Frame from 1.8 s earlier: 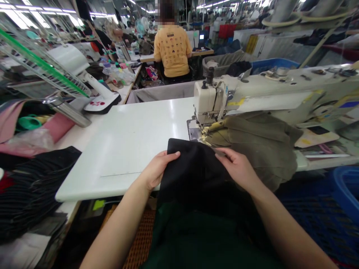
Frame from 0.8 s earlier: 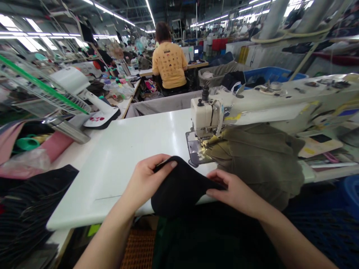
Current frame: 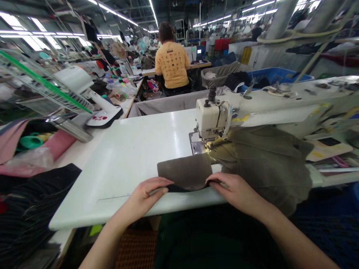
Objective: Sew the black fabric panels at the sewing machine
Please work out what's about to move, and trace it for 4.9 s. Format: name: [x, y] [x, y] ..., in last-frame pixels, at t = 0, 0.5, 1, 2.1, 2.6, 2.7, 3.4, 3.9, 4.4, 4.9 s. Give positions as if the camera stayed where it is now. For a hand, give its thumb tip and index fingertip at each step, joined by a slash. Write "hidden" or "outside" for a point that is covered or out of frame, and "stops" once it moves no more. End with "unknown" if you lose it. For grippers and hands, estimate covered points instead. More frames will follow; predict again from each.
black and olive fabric panel: [186, 175] [187, 170] [185, 170] [186, 170] [185, 171] [186, 172] [186, 171] [187, 172] [185, 172] [185, 167]
left hand: [168, 187]/[174, 186] [167, 170]/[168, 174] [167, 169]/[166, 174] [166, 168]/[165, 172] [164, 168]/[162, 166] [162, 170]/[161, 165] [162, 170]/[161, 164] [162, 170]/[162, 163] [169, 172]/[179, 163] [181, 168]/[187, 161]
right hand: [211, 183]/[206, 182] [209, 171]/[209, 168] [207, 167]/[201, 166] [207, 167]/[202, 164] [207, 167]/[204, 166] [207, 167]/[204, 167] [208, 167]/[205, 166] [208, 166]/[204, 166] [199, 172]/[188, 168] [205, 177]/[202, 169]

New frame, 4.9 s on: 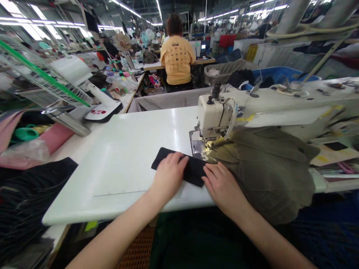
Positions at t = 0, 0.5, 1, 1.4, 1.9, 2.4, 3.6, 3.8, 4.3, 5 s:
black and olive fabric panel: [184, 167] [195, 143] [196, 141] [196, 141] [196, 141] [195, 139] [181, 159] [182, 157] stops
left hand: [179, 167]/[186, 160] [193, 157]/[204, 150] [200, 155]/[206, 147] [199, 155]/[205, 147] [200, 157]/[206, 152] [200, 160]/[206, 153] [201, 157]/[206, 153] [201, 156]/[207, 151] [201, 155]/[207, 151] [203, 170]/[209, 163]
right hand: [205, 177]/[201, 169] [204, 169]/[201, 162] [206, 167]/[205, 159] [206, 167]/[205, 160] [206, 165]/[205, 160] [207, 164]/[205, 156] [205, 165]/[204, 158] [205, 164]/[204, 160] [206, 164]/[204, 159] [208, 168]/[206, 163]

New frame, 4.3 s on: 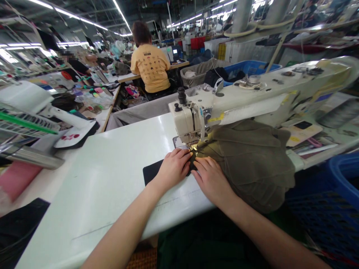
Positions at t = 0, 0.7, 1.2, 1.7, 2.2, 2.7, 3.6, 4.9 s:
black and olive fabric panel: [168, 170] [169, 168] [168, 161] [164, 154] [164, 153] [176, 176] [169, 170] [168, 167]
left hand: [188, 162]/[193, 156] [192, 177]/[197, 169] [191, 168]/[194, 161] [187, 157]/[191, 152] [184, 155]/[190, 150] [161, 165]/[157, 167] [188, 174]/[198, 163] [189, 167]/[193, 156]
right hand: [194, 171]/[192, 165] [197, 174]/[194, 169] [196, 171]/[195, 163] [196, 171]/[195, 164] [196, 171]/[195, 164] [194, 184]/[188, 177] [197, 178]/[194, 175] [197, 173]/[193, 167]

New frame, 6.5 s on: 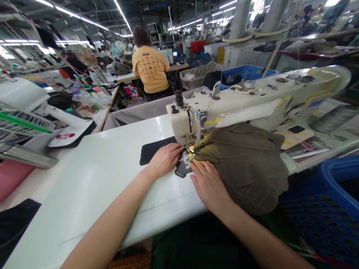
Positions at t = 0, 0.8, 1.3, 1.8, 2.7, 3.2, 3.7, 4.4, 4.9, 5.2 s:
black and olive fabric panel: [162, 149] [191, 191] [190, 189] [188, 182] [182, 167] [176, 166] [113, 174] [112, 177] stops
black and olive fabric panel: [245, 162] [245, 162] [245, 162] [245, 162] [245, 162] [245, 162] [246, 165] [191, 183] [181, 211] [154, 198]
left hand: [178, 155]/[185, 149] [188, 166]/[191, 159] [187, 166]/[191, 158] [191, 187]/[196, 177] [185, 172]/[191, 163] [180, 172]/[182, 158] [122, 172]/[121, 168] [168, 177]/[168, 163] [178, 187]/[179, 184] [125, 167]/[132, 160]
right hand: [192, 175]/[190, 166] [193, 175]/[190, 167] [192, 174]/[189, 167] [198, 187]/[193, 177] [192, 175]/[189, 166] [207, 169]/[201, 166] [258, 137]/[253, 133] [205, 192]/[201, 176] [192, 187]/[180, 176] [200, 173]/[197, 172]

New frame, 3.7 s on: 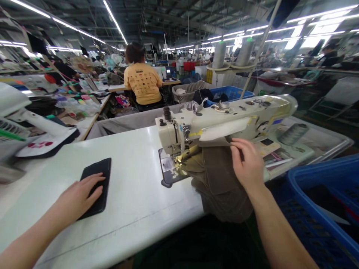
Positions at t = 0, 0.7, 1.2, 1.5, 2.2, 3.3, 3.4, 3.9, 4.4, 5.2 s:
black and olive fabric panel: [223, 173] [173, 192] [161, 220] [132, 205] [148, 207] [149, 215] [155, 215] [151, 198] stops
left hand: [105, 185]/[104, 181] [154, 187]/[155, 174] [163, 198]/[164, 195] [111, 176]/[118, 170] [127, 209]/[129, 215] [131, 238]/[141, 241] [132, 241]/[139, 245] [134, 198]/[135, 202] [133, 199]/[133, 203] [133, 201]/[128, 206]
right hand: [234, 148]/[230, 145] [189, 201]/[186, 186] [177, 197]/[165, 187] [184, 182]/[181, 181] [181, 203]/[180, 201] [184, 227]/[172, 217] [191, 228]/[177, 221] [178, 188]/[185, 168] [182, 191]/[176, 190] [178, 188]/[173, 188]

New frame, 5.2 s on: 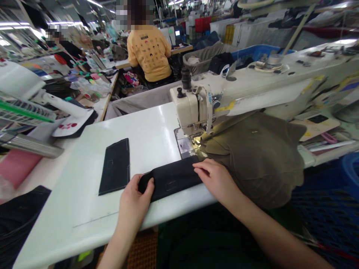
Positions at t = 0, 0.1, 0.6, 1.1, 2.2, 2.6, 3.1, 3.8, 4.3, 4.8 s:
black and olive fabric panel: [172, 178] [172, 178] [172, 178] [172, 179] [174, 175] [179, 154] [183, 143] [183, 142] [181, 141] [180, 139]
left hand: [153, 179]/[149, 183] [153, 179]/[149, 183] [153, 179]/[149, 183] [150, 178]/[148, 179] [153, 171]/[159, 164] [187, 172]/[190, 160] [186, 156]/[193, 148] [188, 153]/[191, 145] [189, 159]/[195, 153] [190, 161]/[196, 153]
right hand: [197, 169]/[191, 168] [197, 169]/[191, 168] [197, 169]/[192, 169] [197, 169]/[194, 170] [197, 175]/[188, 171] [199, 179]/[192, 173] [199, 167]/[192, 162] [199, 165]/[194, 157] stops

